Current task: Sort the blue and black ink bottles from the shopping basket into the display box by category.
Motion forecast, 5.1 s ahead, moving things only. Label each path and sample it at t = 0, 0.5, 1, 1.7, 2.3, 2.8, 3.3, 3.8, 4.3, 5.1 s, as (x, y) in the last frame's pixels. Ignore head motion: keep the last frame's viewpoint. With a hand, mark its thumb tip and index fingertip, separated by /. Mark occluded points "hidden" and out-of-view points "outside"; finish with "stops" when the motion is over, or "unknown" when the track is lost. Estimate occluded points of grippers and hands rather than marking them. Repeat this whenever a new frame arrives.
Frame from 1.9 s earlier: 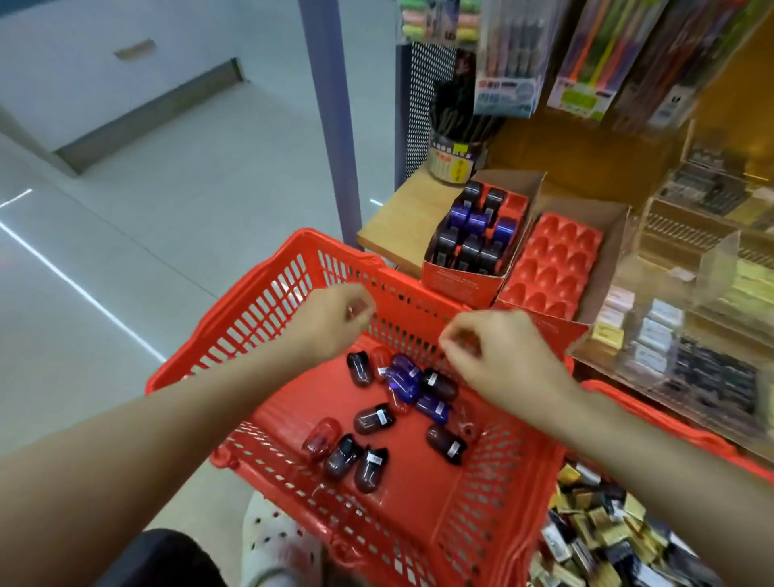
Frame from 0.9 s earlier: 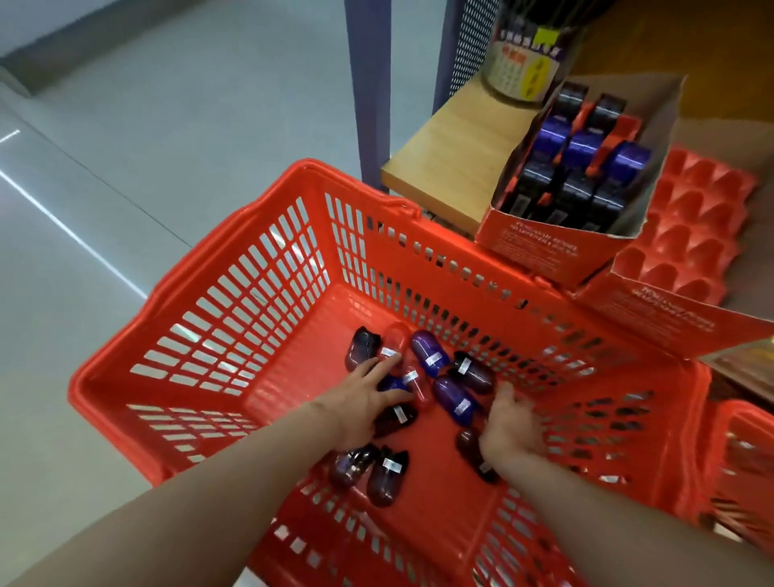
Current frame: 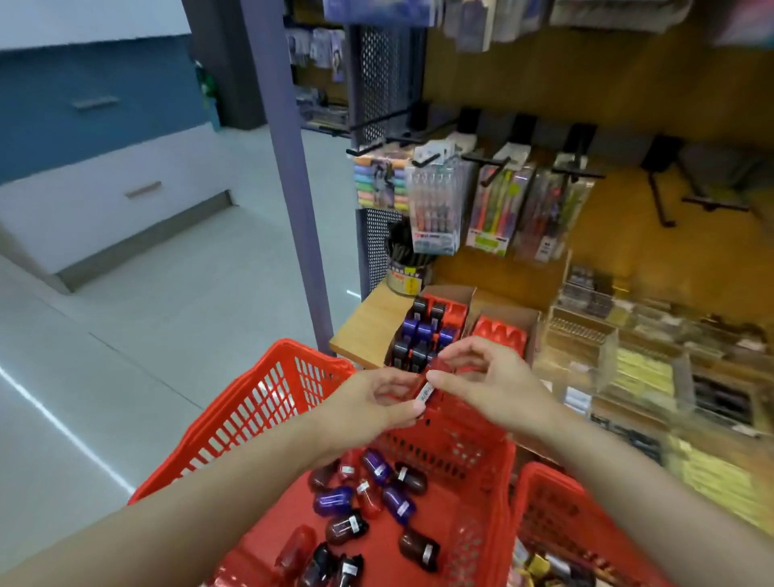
red ink bottle: (428, 386) (461, 275) (437, 292) (428, 291) (428, 290) (430, 290) (446, 288) (439, 314) (470, 289) (430, 293)
left hand: (423, 405)/(425, 382) (441, 330)/(427, 299) (436, 332)/(428, 304) (426, 330)/(423, 304) (427, 350)/(420, 321) (436, 329)/(426, 303) (442, 313)/(427, 288) (450, 324)/(446, 278) (423, 315)/(429, 286) (421, 328)/(423, 306)
right hand: (424, 377)/(437, 358) (455, 278)/(465, 259) (433, 288)/(443, 276) (455, 296)/(428, 279) (453, 321)/(431, 304) (421, 294)/(420, 282) (461, 289)/(458, 289) (449, 308)/(444, 270) (459, 288)/(475, 269) (428, 294)/(430, 278)

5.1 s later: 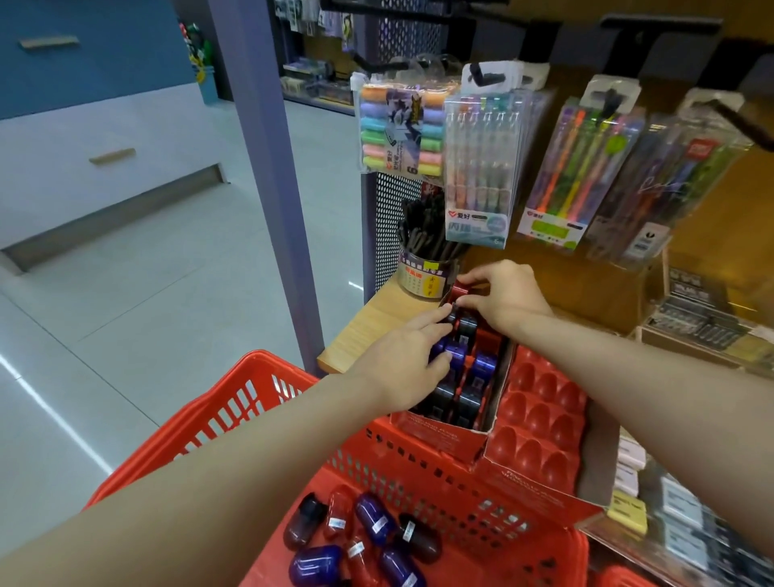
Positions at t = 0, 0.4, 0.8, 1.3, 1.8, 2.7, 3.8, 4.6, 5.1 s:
left hand: (449, 349)/(451, 316) (454, 358)/(450, 318) (317, 475)/(345, 450) outside/(267, 568) outside/(286, 586) outside (405, 583)/outside outside outside/(608, 554)
right hand: (457, 299)/(460, 277) (510, 321)/(463, 286) (514, 401)/(477, 390) outside outside outside outside unknown

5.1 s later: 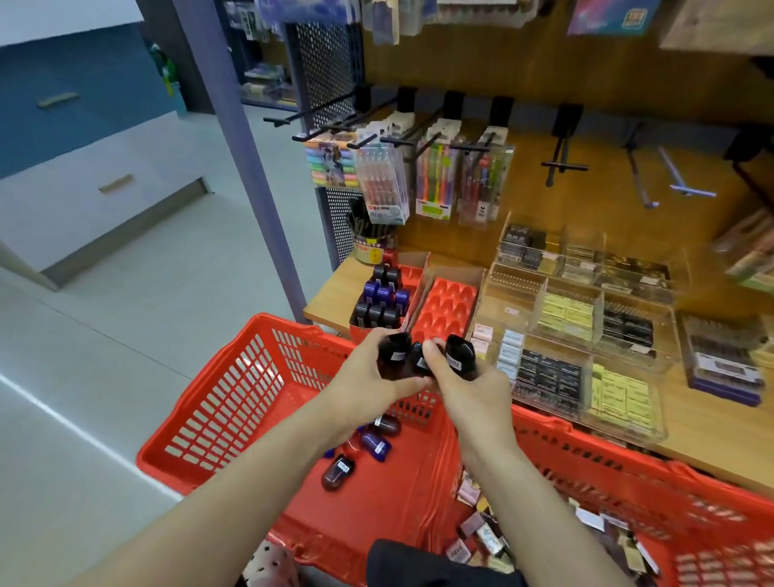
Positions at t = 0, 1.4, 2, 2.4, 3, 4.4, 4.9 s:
black ink bottle: (393, 352) hidden (409, 325) (418, 329) hidden (416, 332) (416, 332)
black ink bottle: (418, 361) (417, 326) (423, 327) (429, 336) stops
black ink bottle: (460, 357) (442, 318) (437, 327) (470, 310) (457, 297) (445, 341) (445, 341)
left hand: (427, 380)/(414, 341) (426, 346)/(425, 309) (423, 338)/(423, 310) (432, 337)/(439, 317) (450, 310)/(450, 291) (347, 382)/(348, 380) (309, 474)/(290, 446)
right hand: (427, 340)/(426, 351) (430, 325)/(422, 304) (426, 330)/(432, 325) (462, 296)/(454, 302) (450, 294)/(451, 290) (386, 397)/(383, 395) (334, 473)/(332, 453)

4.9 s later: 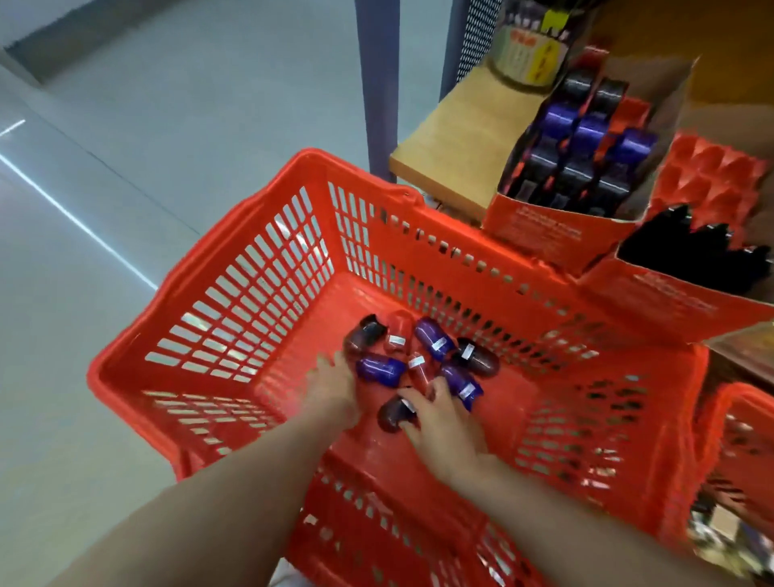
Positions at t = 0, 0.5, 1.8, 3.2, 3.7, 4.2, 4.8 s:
black ink bottle: (397, 413) (414, 417) (464, 357) outside (771, 138) (725, 169) outside
red ink bottle: (355, 395) (358, 383) (384, 347) (757, 192) (718, 229) (693, 227) outside
red ink bottle: (421, 370) (421, 370) (435, 362) outside (724, 167) (689, 188) hidden
left hand: (360, 403)/(336, 359) (379, 393)/(368, 364) (398, 352)/(405, 337) (745, 238)/(751, 171) (713, 265)/(716, 234) (688, 257)/(703, 227) outside
right hand: (400, 419)/(397, 387) (405, 415)/(416, 401) (420, 356)/(442, 334) outside (695, 178)/(732, 131) (683, 177)/(683, 170) outside

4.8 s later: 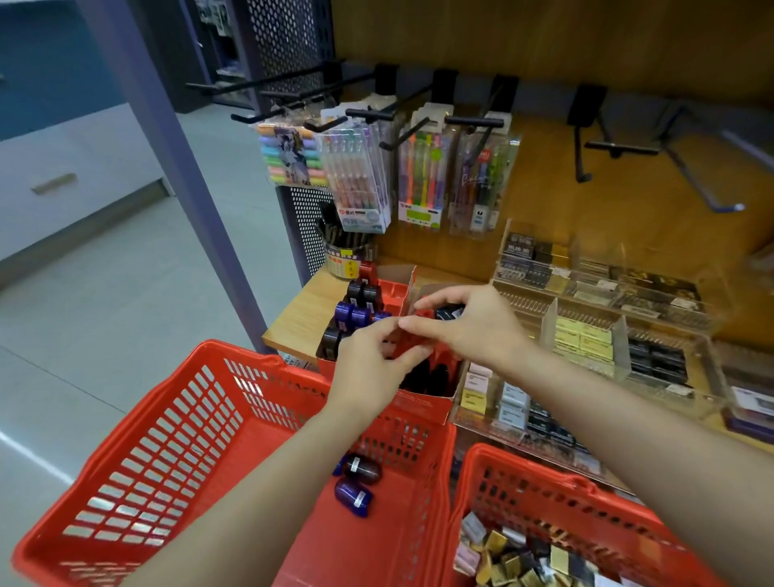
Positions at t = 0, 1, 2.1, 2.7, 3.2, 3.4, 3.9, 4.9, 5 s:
black ink bottle: (449, 313) (440, 329) (432, 297) (422, 316) stops
red ink bottle: (409, 335) (426, 338) stops
blue ink bottle: (291, 503) (291, 503) (291, 503) (291, 503) (291, 503) (291, 503) (296, 504) (332, 479) (340, 476)
blue ink bottle: (353, 495) (353, 495) (353, 495) (353, 495) (353, 495) (353, 495) (340, 492) (351, 479) (360, 478)
left hand: (429, 347)/(421, 318) (396, 376)/(403, 359) (402, 357)/(409, 333) (404, 359)/(415, 334) (251, 467)/(261, 459) (274, 499)/(278, 476) (289, 516)/(294, 484) (296, 506)/(324, 474) (298, 478)/(313, 458)
right hand: (399, 318)/(412, 310) (412, 343)/(424, 330) (419, 299)/(424, 278) (424, 305)/(413, 294) (362, 469)/(360, 458) (354, 494)/(361, 477) (331, 507)/(343, 490) (318, 478)/(334, 458) (332, 472)/(344, 463)

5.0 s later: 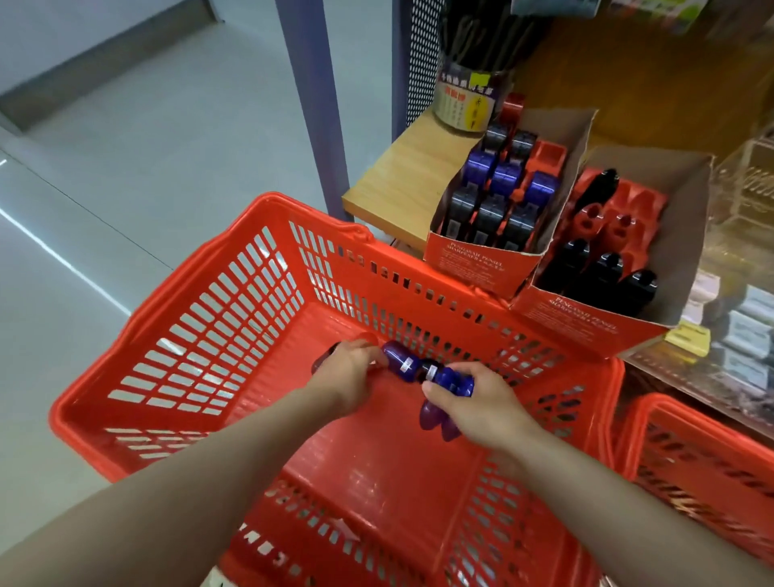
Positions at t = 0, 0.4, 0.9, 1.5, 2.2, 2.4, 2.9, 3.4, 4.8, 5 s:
blue ink bottle: (437, 395) (439, 407) (528, 449) hidden outside (698, 109) (673, 124) (670, 135) hidden hidden
blue ink bottle: (457, 399) (454, 429) (542, 466) outside (772, 97) (692, 121) (656, 139) (685, 151) hidden (666, 169)
blue ink bottle: (402, 362) (405, 375) (440, 344) outside (608, 149) (602, 145) (600, 147) (616, 132) outside outside
left hand: (369, 379)/(387, 359) (399, 375)/(399, 348) (468, 378)/(465, 351) outside/(751, 245) (609, 157)/(602, 131) (601, 161)/(596, 132) (599, 163)/(594, 135) (612, 145)/(610, 114) (770, 150)/(756, 109) (700, 214)/(674, 139)
right hand: (422, 386)/(435, 376) (425, 393)/(430, 394) (478, 419)/(479, 391) outside (685, 92)/(726, 51) (612, 135)/(645, 98) (599, 134)/(606, 133) (685, 80)/(689, 83) (771, 87)/outside outside

